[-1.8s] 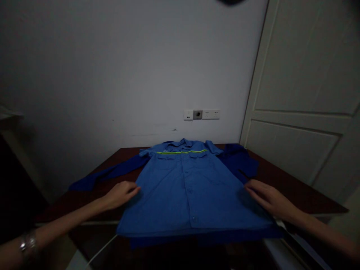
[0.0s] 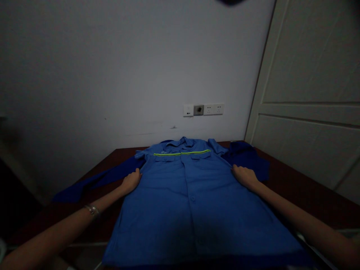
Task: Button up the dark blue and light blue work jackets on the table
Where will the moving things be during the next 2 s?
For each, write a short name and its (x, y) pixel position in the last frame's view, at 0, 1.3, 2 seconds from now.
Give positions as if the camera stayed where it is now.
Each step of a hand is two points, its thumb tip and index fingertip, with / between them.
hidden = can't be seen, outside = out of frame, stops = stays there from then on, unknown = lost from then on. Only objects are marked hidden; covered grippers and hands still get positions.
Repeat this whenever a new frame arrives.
light blue work jacket with reflective stripe: (186, 182) (187, 189) (186, 190)
left hand: (142, 174)/(139, 174) (150, 262)/(152, 251) outside
right hand: (233, 170)/(236, 171) outside/(216, 247) outside/(210, 260)

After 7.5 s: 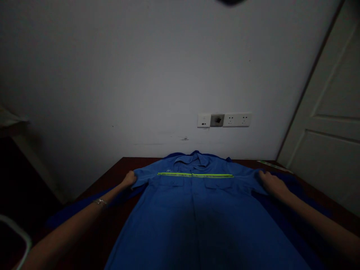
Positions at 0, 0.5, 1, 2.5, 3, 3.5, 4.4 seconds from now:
light blue work jacket with reflective stripe: (194, 208) (193, 206) (193, 206) (192, 198) (191, 200) (191, 199) (195, 201)
left hand: (136, 175)/(137, 175) (169, 173)/(168, 167) (160, 171)/(158, 166) (184, 151)/(183, 150) (197, 158)/(196, 160) unknown
right hand: (264, 178)/(260, 175) (223, 176)/(223, 169) (234, 174)/(233, 169) (203, 152)/(203, 150) (222, 161)/(222, 159) (226, 160)/(225, 158) (179, 157)/(177, 155)

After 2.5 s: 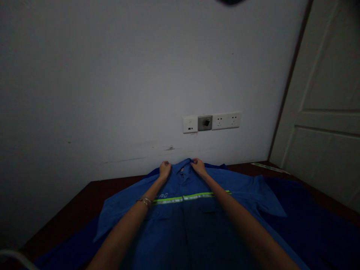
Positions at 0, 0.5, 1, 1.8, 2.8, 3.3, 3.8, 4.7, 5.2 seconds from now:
light blue work jacket with reflective stripe: (186, 229) (185, 231) (185, 229) (190, 234) (190, 232) (191, 232) (189, 243) (195, 269) (195, 269)
left hand: (170, 165)/(170, 163) (187, 171)/(186, 175) unknown
right hand: (193, 163)/(193, 160) (216, 172)/(215, 168) (221, 170)/(219, 167) (164, 174)/(162, 172) (176, 163)/(174, 164) (163, 173)/(160, 168) outside/(96, 249) outside/(281, 257) outside

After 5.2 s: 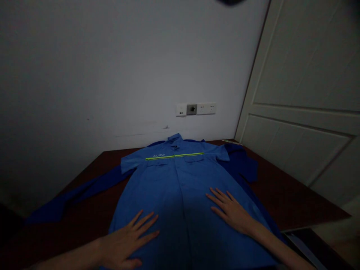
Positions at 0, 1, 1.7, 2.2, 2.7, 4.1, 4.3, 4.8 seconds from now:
light blue work jacket with reflective stripe: (179, 187) (179, 187) (179, 187) (181, 186) (179, 187) (176, 180) stops
left hand: (140, 266)/(160, 234) (183, 253)/(194, 223) (172, 209)/(178, 206) (126, 164)/(120, 171) (123, 168)/(120, 166) (179, 167)/(181, 160) unknown
right hand: (215, 211)/(207, 195) (188, 190)/(184, 180) (172, 169)/(174, 161) (123, 231)/(118, 212) outside/(96, 248) (201, 154)/(203, 149) (204, 153)/(207, 149) (215, 152)/(222, 150)

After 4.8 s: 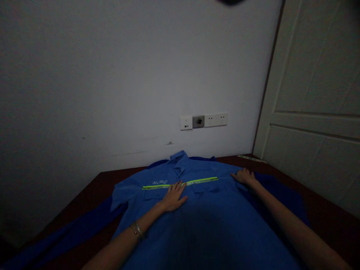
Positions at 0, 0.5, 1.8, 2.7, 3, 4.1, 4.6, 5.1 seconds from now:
light blue work jacket with reflective stripe: (185, 214) (181, 213) (180, 208) (180, 206) stops
left hand: (187, 198)/(187, 185) (160, 166)/(159, 163) (174, 157)/(171, 164) (166, 158)/(167, 160) (165, 158)/(166, 160) (161, 157)/(162, 159) (161, 157)/(161, 160) (160, 159)/(160, 162)
right hand: (231, 173)/(240, 170) (184, 163)/(186, 157) (178, 168)/(178, 163) (191, 161)/(191, 161) (195, 167)/(196, 165) (192, 153)/(192, 156) (195, 154)/(195, 157) (195, 154)/(194, 156)

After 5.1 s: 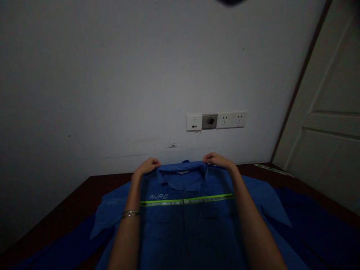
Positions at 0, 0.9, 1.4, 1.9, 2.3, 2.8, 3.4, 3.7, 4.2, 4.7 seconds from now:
left hand: (161, 166)/(160, 170) (178, 171)/(178, 165) (174, 167)/(175, 166) (174, 164)/(175, 165) (172, 164)/(173, 164) (159, 171)/(157, 171) (171, 175)/(169, 171) (161, 174)/(158, 173) (161, 169)/(157, 169) (172, 168)/(171, 167)
right hand: (205, 163)/(204, 165) (202, 160)/(200, 163) (203, 161)/(202, 165) (189, 158)/(187, 154) (182, 165)/(178, 163) (183, 165)/(180, 164) (187, 161)/(185, 161) stops

